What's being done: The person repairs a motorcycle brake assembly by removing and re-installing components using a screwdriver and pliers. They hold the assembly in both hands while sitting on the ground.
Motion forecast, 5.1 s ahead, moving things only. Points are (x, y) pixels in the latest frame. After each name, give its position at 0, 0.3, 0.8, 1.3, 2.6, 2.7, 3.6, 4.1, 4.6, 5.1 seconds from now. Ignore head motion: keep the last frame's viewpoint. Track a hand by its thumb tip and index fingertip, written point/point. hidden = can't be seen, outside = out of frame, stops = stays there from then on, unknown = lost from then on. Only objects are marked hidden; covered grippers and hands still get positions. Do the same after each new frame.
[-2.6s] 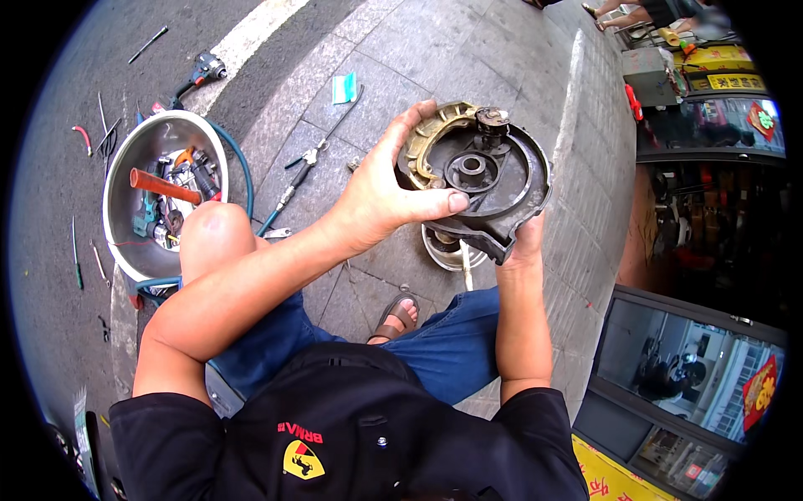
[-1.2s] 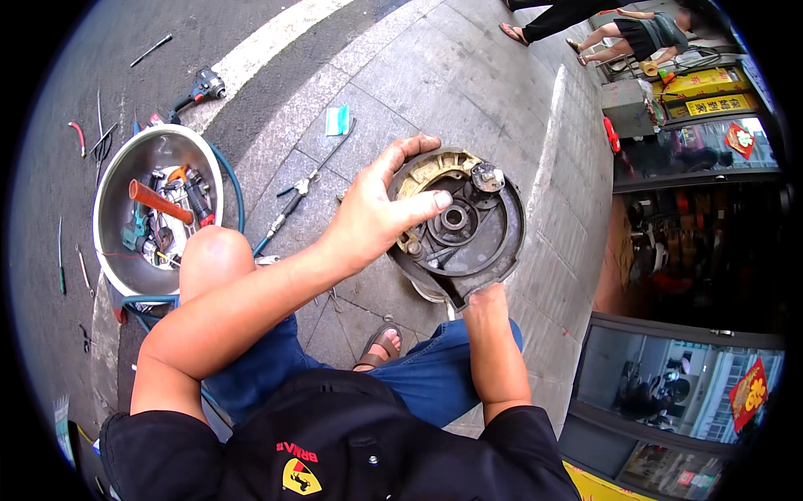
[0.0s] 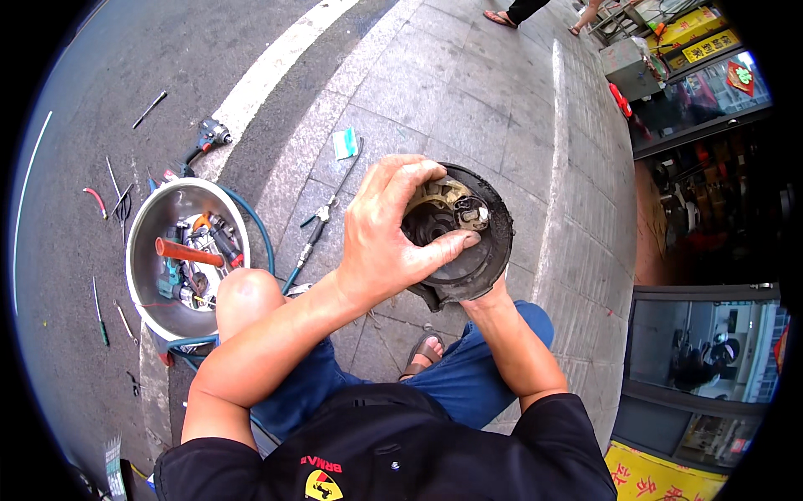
round drum brake backing plate assembly: (457, 233) (458, 232) (455, 233) (447, 240) (444, 240) (445, 241) (446, 237) (447, 239) (441, 229) (438, 209)
left hand: (464, 237)/(436, 172) (464, 230)/(434, 170) (458, 243)/(432, 175) (448, 265)/(420, 190) (408, 233)/(394, 179) (411, 231)/(394, 180) (440, 272)/(431, 154) (426, 303)/(446, 174) (435, 241)/(419, 168) (418, 188)/(411, 179)
right hand: (480, 213)/(442, 190) (481, 210)/(443, 188) (482, 205)/(440, 189) (494, 207)/(468, 202) (490, 209)/(462, 218) (494, 211)/(466, 220) (459, 198)/(420, 181) (464, 209)/(432, 188) (456, 200)/(429, 191) (464, 198)/(438, 190)

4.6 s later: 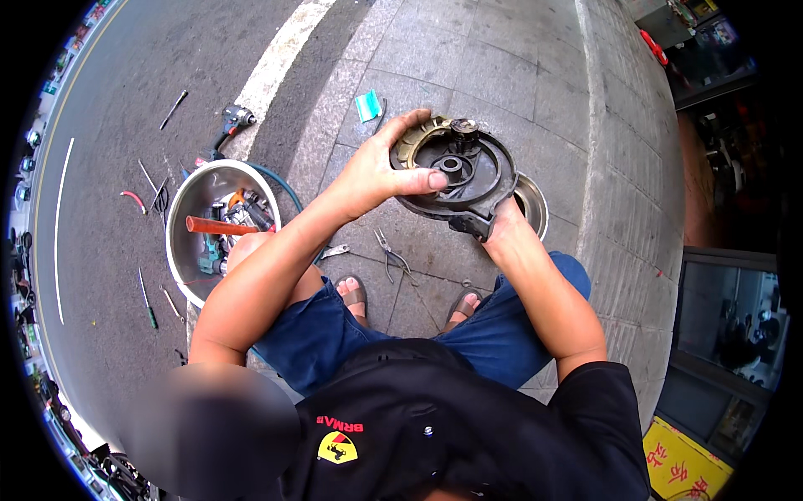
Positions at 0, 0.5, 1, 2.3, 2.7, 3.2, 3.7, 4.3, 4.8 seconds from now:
round drum brake backing plate assembly: (454, 173) (451, 154) (456, 158) (410, 152) (334, 180) (346, 256) (356, 252) (347, 250) (351, 247)
left hand: (441, 182)/(426, 114) (418, 130)/(423, 127) (426, 134)/(423, 130) (404, 193)/(368, 75) (322, 188)/(305, 139) (345, 265)/(323, 228) (356, 272)/(337, 224) (337, 260)/(318, 227) unknown
right hand: (470, 143)/(440, 136) (479, 140)/(452, 135) (479, 152)/(455, 146) (488, 127)/(462, 132) (427, 140)/(429, 148) (432, 232)/(448, 231) (437, 208)/(446, 209) (427, 176)/(425, 176) (415, 179)/(409, 164)

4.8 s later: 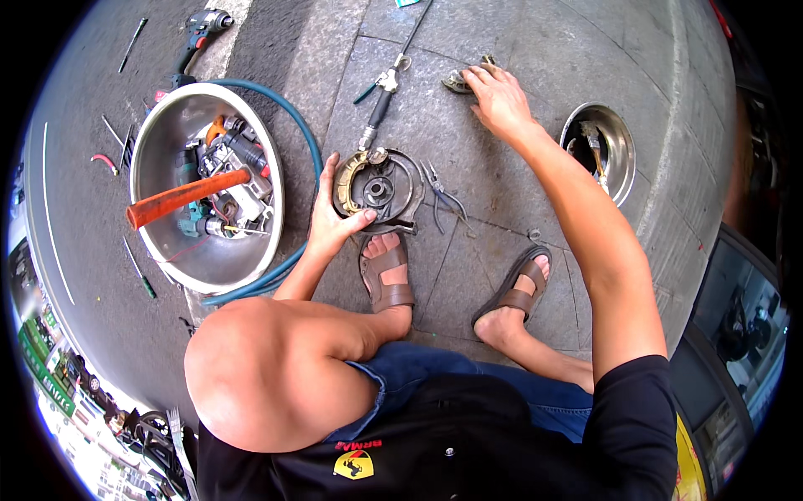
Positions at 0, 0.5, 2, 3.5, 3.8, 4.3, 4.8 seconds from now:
round drum brake backing plate assembly: (388, 189) (394, 185) (379, 195) stops
curved brake shoe: (467, 79) (468, 147) (408, 195) (404, 196) (400, 204) stops
right hand: (477, 91)/(469, 69) (488, 127)/(469, 126) (419, 185)/(425, 174) (392, 225)/(406, 162) (396, 236)/(398, 168) (396, 233)/(401, 163) (390, 235)/(397, 161)

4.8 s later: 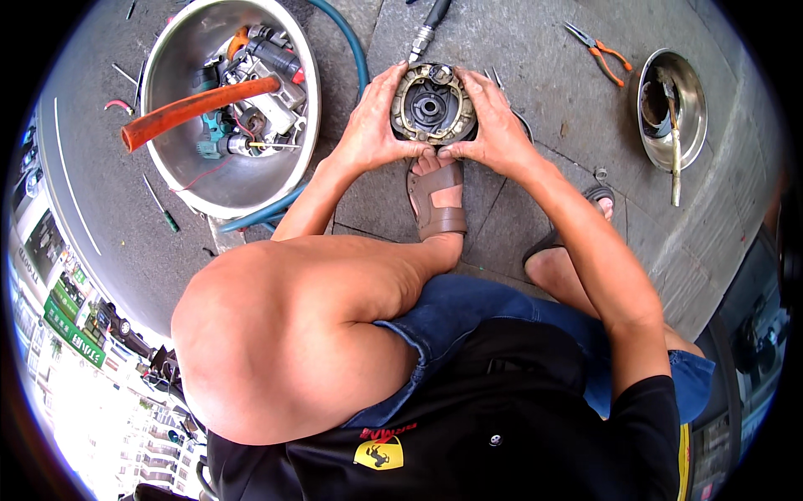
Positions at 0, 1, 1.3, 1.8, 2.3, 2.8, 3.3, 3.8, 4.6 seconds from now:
round drum brake backing plate assembly: (430, 106) (447, 120) (448, 118) (451, 118) (447, 119) (448, 119) (441, 113) (441, 113) (445, 119)
curved brake shoe: (462, 109) (476, 134) (475, 136) (478, 132) (474, 134) (475, 134) hidden hidden hidden
small brake spring: (566, 130) (566, 130) (566, 130) (566, 130) (566, 130) (566, 130) (438, 121) stops
left hand: (432, 155)/(402, 64) (428, 158)/(433, 71) (426, 153)/(437, 70) (430, 152)/(443, 69) (424, 153)/(438, 70) (423, 152)/(439, 71) (430, 153)/(445, 70) (432, 153)/(448, 68) (431, 153)/(450, 83)
right hand: (446, 151)/(460, 67) (478, 123)/(494, 89) (479, 126)/(491, 100) (489, 118)/(498, 101) (570, 123)/(578, 124) (563, 130)/(572, 121) (444, 131)/(443, 114) (439, 129)/(435, 111) (443, 134)/(445, 122)

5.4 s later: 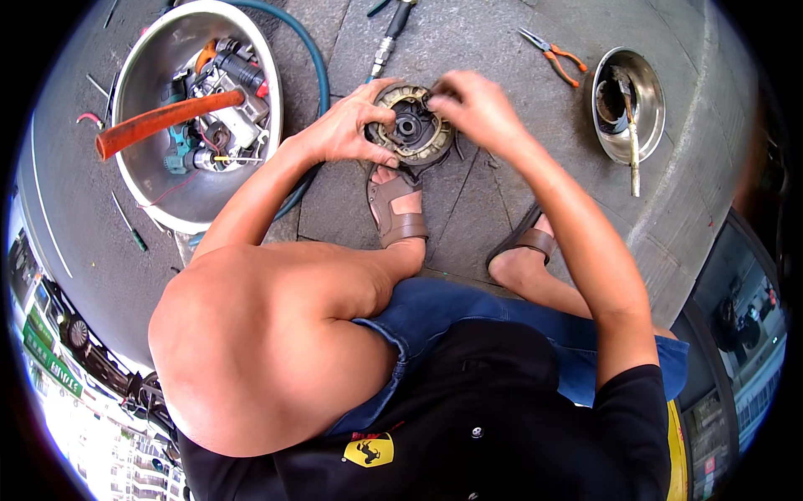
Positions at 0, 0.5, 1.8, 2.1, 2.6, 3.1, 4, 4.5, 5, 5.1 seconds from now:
curved brake shoe: (438, 140) (443, 137) (446, 130) (446, 131) (447, 131) (446, 133) (442, 143) (417, 154) stops
orange-handled needle-nose pliers: (552, 54) (547, 53) (457, 153) (455, 155) (451, 160) (447, 161) (448, 162) (433, 142) stops
left hand: (390, 163)/(384, 131) (392, 160)/(388, 129) (394, 160)/(391, 130) (396, 159)/(394, 128) (399, 160)/(404, 130) (394, 163)/(398, 126) (427, 172)/(403, 130) (398, 169)/(394, 126) stops
right hand: (434, 102)/(441, 90) (554, 66)/(560, 48) (471, 175)/(475, 156) (469, 177)/(476, 159) (465, 181)/(471, 161) (462, 179)/(469, 160) (457, 183)/(467, 160) (446, 158)/(451, 143) (457, 162)/(446, 136) (458, 162)/(445, 134)

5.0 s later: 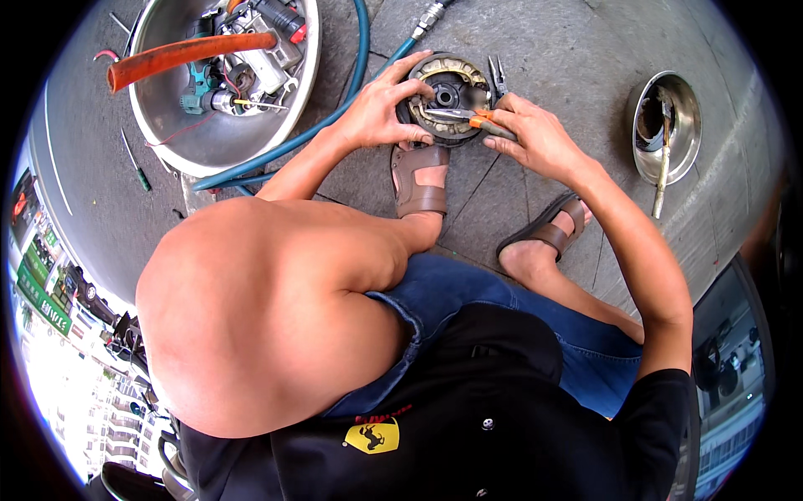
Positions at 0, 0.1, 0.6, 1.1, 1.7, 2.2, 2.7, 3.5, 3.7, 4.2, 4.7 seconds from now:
round drum brake backing plate assembly: (445, 99) (446, 98) (447, 98) (445, 101) (447, 99) (448, 99) (451, 99) (456, 100) (455, 97) (477, 105) (477, 105)
curved brake shoe: (452, 127) (453, 127) (453, 126) (450, 129) (456, 126) (458, 127) (462, 129) (466, 130) (462, 127) (480, 134) (476, 134)
orange-handled needle-nose pliers: (477, 118) (478, 118) (477, 121) (480, 117) (482, 121) (480, 119) (487, 111) (490, 120) (485, 115) (504, 112) (513, 99)
left hand: (430, 140)/(429, 94) (430, 141)/(430, 94) (430, 140)/(432, 93) (429, 140)/(435, 94) (433, 137)/(437, 94) (433, 137)/(438, 95) (435, 140)/(443, 98) (432, 136)/(449, 96) (423, 132)/(446, 89) (439, 128)/(475, 93) (439, 131)/(476, 93)
right hand: (491, 144)/(483, 114) (491, 144)/(482, 112) (485, 146)/(486, 123) (491, 136)/(493, 113) (489, 145)/(492, 127) (486, 140)/(499, 132) (505, 131)/(510, 122) (495, 142)/(509, 133) (490, 135)/(509, 133) (504, 123)/(517, 128) (527, 125)/(534, 115)

